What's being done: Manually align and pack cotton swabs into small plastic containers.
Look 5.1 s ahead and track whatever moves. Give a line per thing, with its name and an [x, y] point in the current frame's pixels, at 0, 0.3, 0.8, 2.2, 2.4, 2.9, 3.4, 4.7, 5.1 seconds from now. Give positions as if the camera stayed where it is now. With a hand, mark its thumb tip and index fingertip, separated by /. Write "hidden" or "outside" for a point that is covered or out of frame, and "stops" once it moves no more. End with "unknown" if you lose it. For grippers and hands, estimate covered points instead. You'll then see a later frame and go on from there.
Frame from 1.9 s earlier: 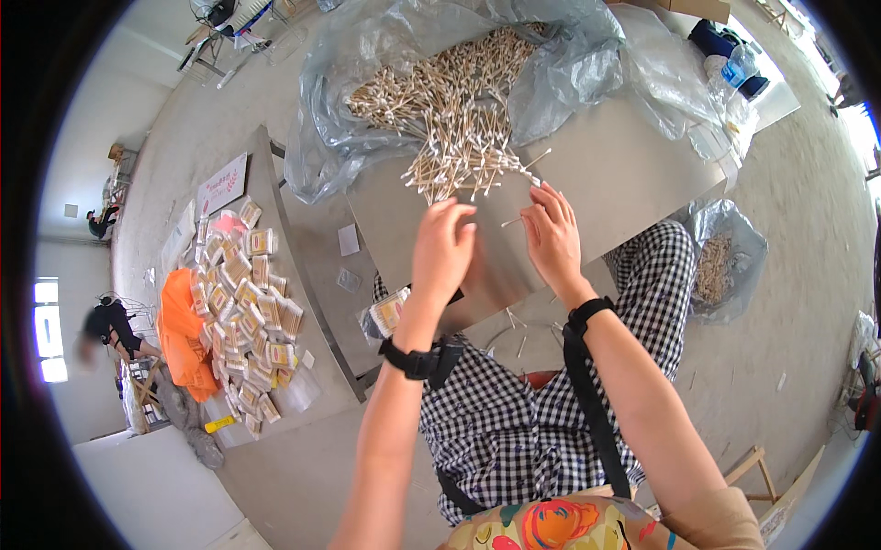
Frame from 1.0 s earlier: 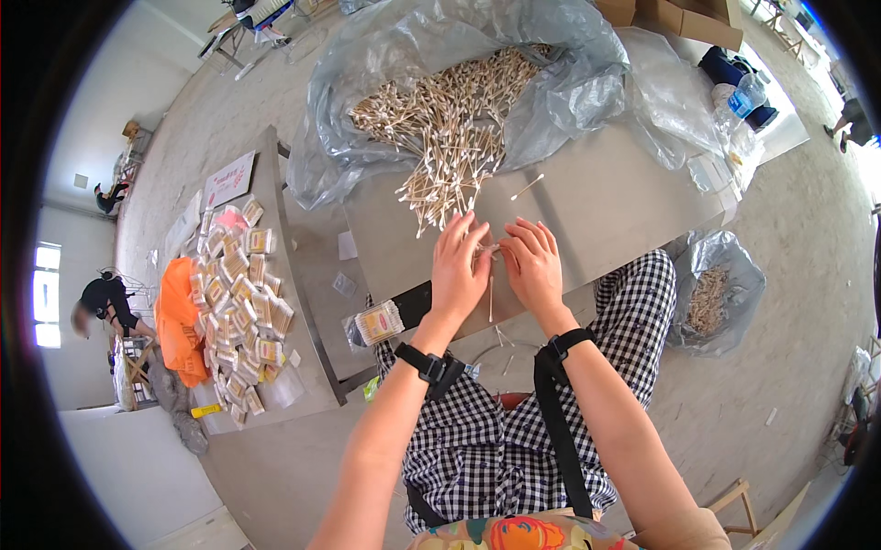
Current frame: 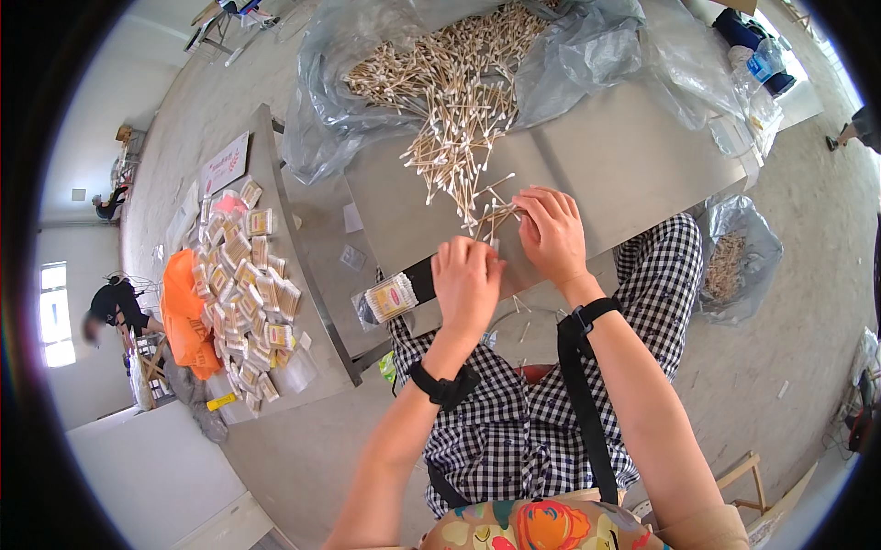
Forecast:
small bunch of cotton swabs: [493, 216] [487, 217] [512, 201] [512, 218] [489, 211] [516, 224] [505, 229] [501, 232] [511, 225]
single cotton swab: [496, 183] [496, 183] [496, 183] [496, 183] [496, 183] [496, 183] [496, 183] [496, 183] [551, 159]
left hand: [501, 269]/[487, 251] [471, 231]/[457, 183] [487, 228]/[498, 201] [490, 233]/[488, 227] [473, 228]/[469, 225] [496, 230]/[494, 211] [480, 240]/[480, 233] [484, 304]/[470, 298] [466, 293]/[460, 293]
right hand: [526, 218]/[520, 199] [513, 232]/[506, 200] [545, 204]/[528, 186] [546, 217]/[539, 209] [565, 204]/[561, 198] [537, 229]/[523, 207] [531, 231]/[519, 214] [526, 233]/[512, 219] [580, 175]/[586, 158]

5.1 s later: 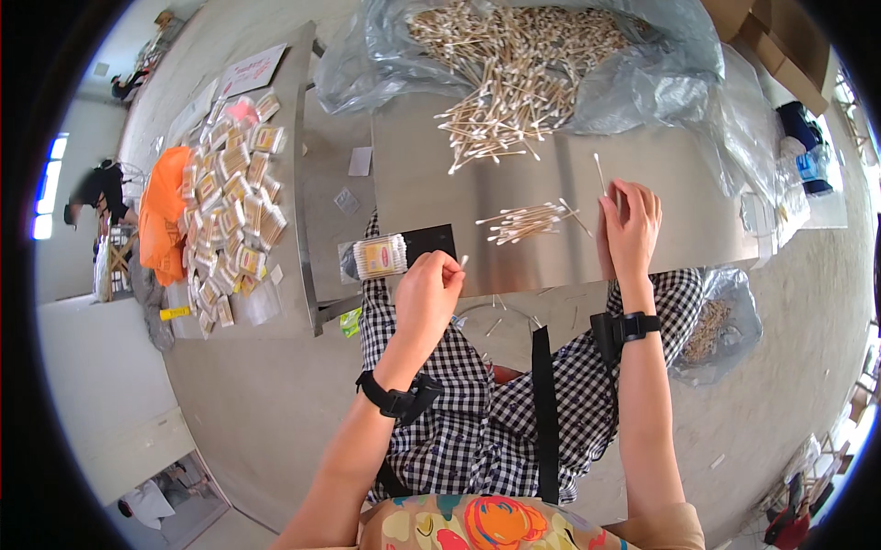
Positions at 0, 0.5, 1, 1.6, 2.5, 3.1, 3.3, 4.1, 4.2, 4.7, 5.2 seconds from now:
small bunch of cotton swabs: [527, 221] [527, 221] [535, 223] [535, 235] [530, 188] [536, 191] stops
single cotton swab: [602, 175] [565, 204] [567, 213] hidden hidden hidden hidden hidden hidden hidden hidden
left hand: [458, 275]/[452, 273] [490, 207]/[481, 204] [517, 245]/[517, 228] [516, 255]/[522, 234] [556, 267]/[526, 203] [507, 169]/[502, 165] [508, 169]/[504, 165] [541, 201]/[540, 195] [553, 209]/[551, 202] [503, 246]/[510, 228] [523, 239]/[531, 168]
right hand: [608, 198]/[620, 183] [575, 214]/[579, 206] [582, 220]/[581, 216] [560, 218]/[550, 209] [601, 201]/[596, 195] [595, 200]/[591, 193] [596, 201]/[592, 194] [571, 218]/[572, 205] [594, 228]/[597, 225] [750, 387]/[755, 379] [721, 315]/[729, 291]

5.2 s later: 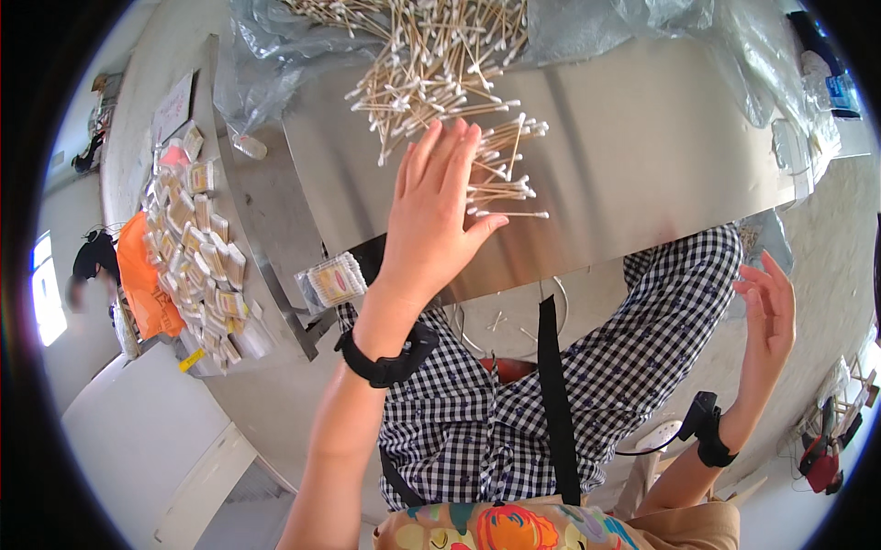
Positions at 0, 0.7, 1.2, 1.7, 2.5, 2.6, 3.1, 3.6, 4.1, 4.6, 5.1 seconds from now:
small bunch of cotton swabs: [498, 165] [501, 177] [445, 197] [475, 194] [531, 191] stops
left hand: [494, 216]/[480, 129] [495, 208]/[474, 138] [428, 201]/[428, 173] [415, 189]/[411, 168] [579, 230]/[610, 178] [591, 242]/[635, 195] [571, 239]/[620, 202] [568, 237]/[612, 198] [560, 207]/[611, 193] [574, 210]/[608, 212] [545, 214]/[585, 218]
right hand: [753, 287]/[763, 255] [551, 193]/[526, 137] [466, 189]/[463, 172] [445, 184]/[449, 177] [726, 276]/[727, 267] [685, 287]/[689, 279] [661, 274]/[667, 271] [658, 298]/[658, 301] [623, 292]/[622, 297] [620, 289]/[617, 291] [627, 292]/[625, 298]

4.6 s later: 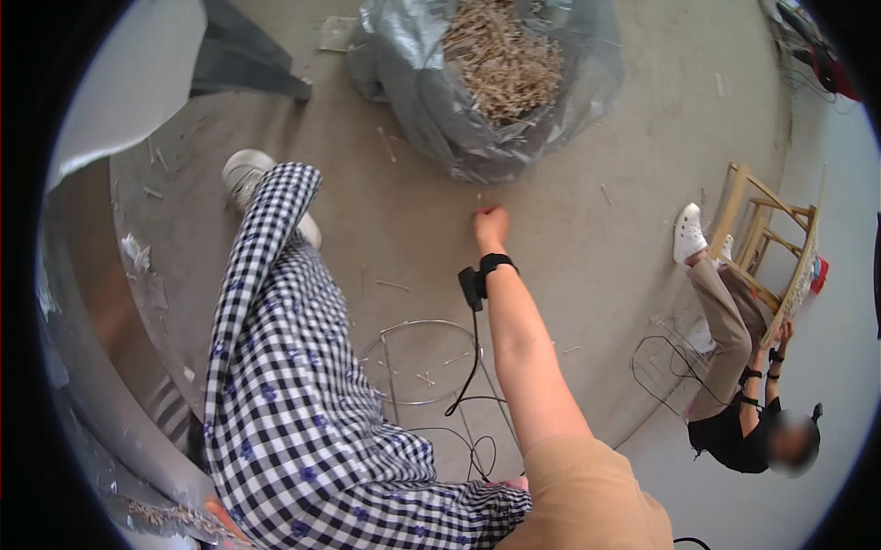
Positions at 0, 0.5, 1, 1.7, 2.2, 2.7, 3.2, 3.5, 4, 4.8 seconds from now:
gray plastic bag of discarded swabs: [496, 66] [496, 66] [496, 66] [496, 66] [496, 66] [496, 66] [500, 48] [498, 54] [542, 62] [492, 103]
single cotton swab: [478, 209] [483, 210] [394, 260] [406, 140] [399, 139] [390, 150] hidden hidden hidden hidden
left hand: [268, 445]/[260, 458] [268, 481]/[264, 493] [254, 503]/[252, 512] [263, 508]/[248, 514] [270, 514]/[254, 513] [265, 505]/[249, 504] [274, 483]/[234, 484] [275, 477]/[234, 474] [279, 448]/[221, 448] [267, 544]/[247, 546]
right hand: [481, 211]/[482, 213] [488, 209]/[495, 211] [410, 259]/[415, 255] [421, 144]/[430, 144] [413, 143]/[422, 144] [407, 156]/[416, 158] [467, 207]/[468, 188] [454, 221]/[456, 207] [474, 270]/[464, 248] [359, 470]/[294, 475]

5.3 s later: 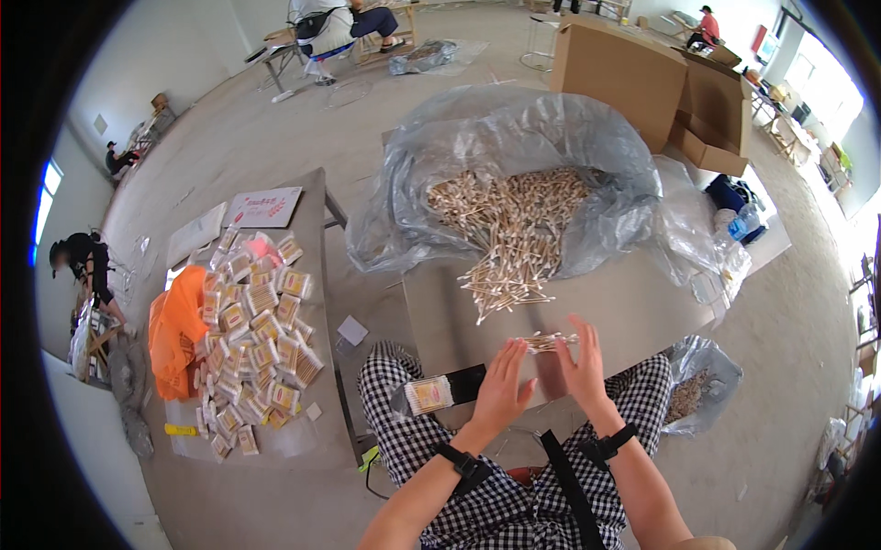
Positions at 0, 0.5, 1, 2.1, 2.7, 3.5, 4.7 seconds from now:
small bunch of cotton swabs: [548, 342] [543, 343] [549, 340] [530, 354] [514, 351] [522, 351] [531, 337]
left hand: [531, 380]/[521, 344] [531, 381]/[524, 346] [533, 369]/[522, 329] [508, 372]/[498, 330] [490, 358]/[493, 351] [509, 348]/[516, 342] [535, 355]/[511, 314]
right hand: [559, 342]/[572, 316] [571, 327]/[577, 310] [574, 324]/[576, 310] [569, 324]/[574, 311] [530, 360]/[527, 345] [526, 363]/[528, 336] [561, 327]/[568, 318]

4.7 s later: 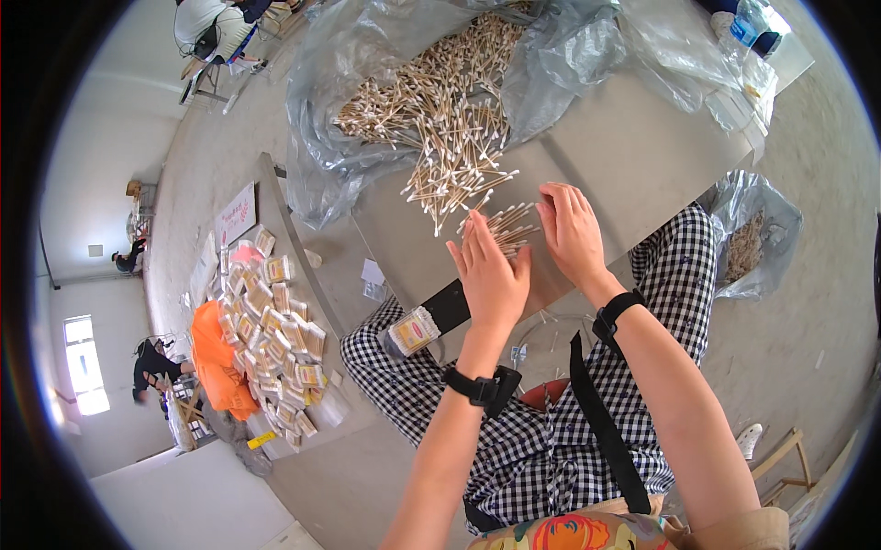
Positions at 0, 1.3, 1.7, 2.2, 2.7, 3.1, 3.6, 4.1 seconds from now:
left hand: [522, 248]/[472, 211] [521, 259]/[477, 216] [539, 245]/[491, 204] [536, 268]/[479, 229] [543, 261]/[495, 221] [491, 244]/[460, 202] [425, 271]/[408, 254] [445, 261]/[424, 241]
right hand: [541, 206]/[547, 190] [538, 206]/[545, 195] [537, 208]/[543, 196] [536, 208]/[543, 197] [543, 209]/[546, 197] [550, 182]/[543, 181] [544, 185]/[533, 177] [519, 207]/[505, 190]

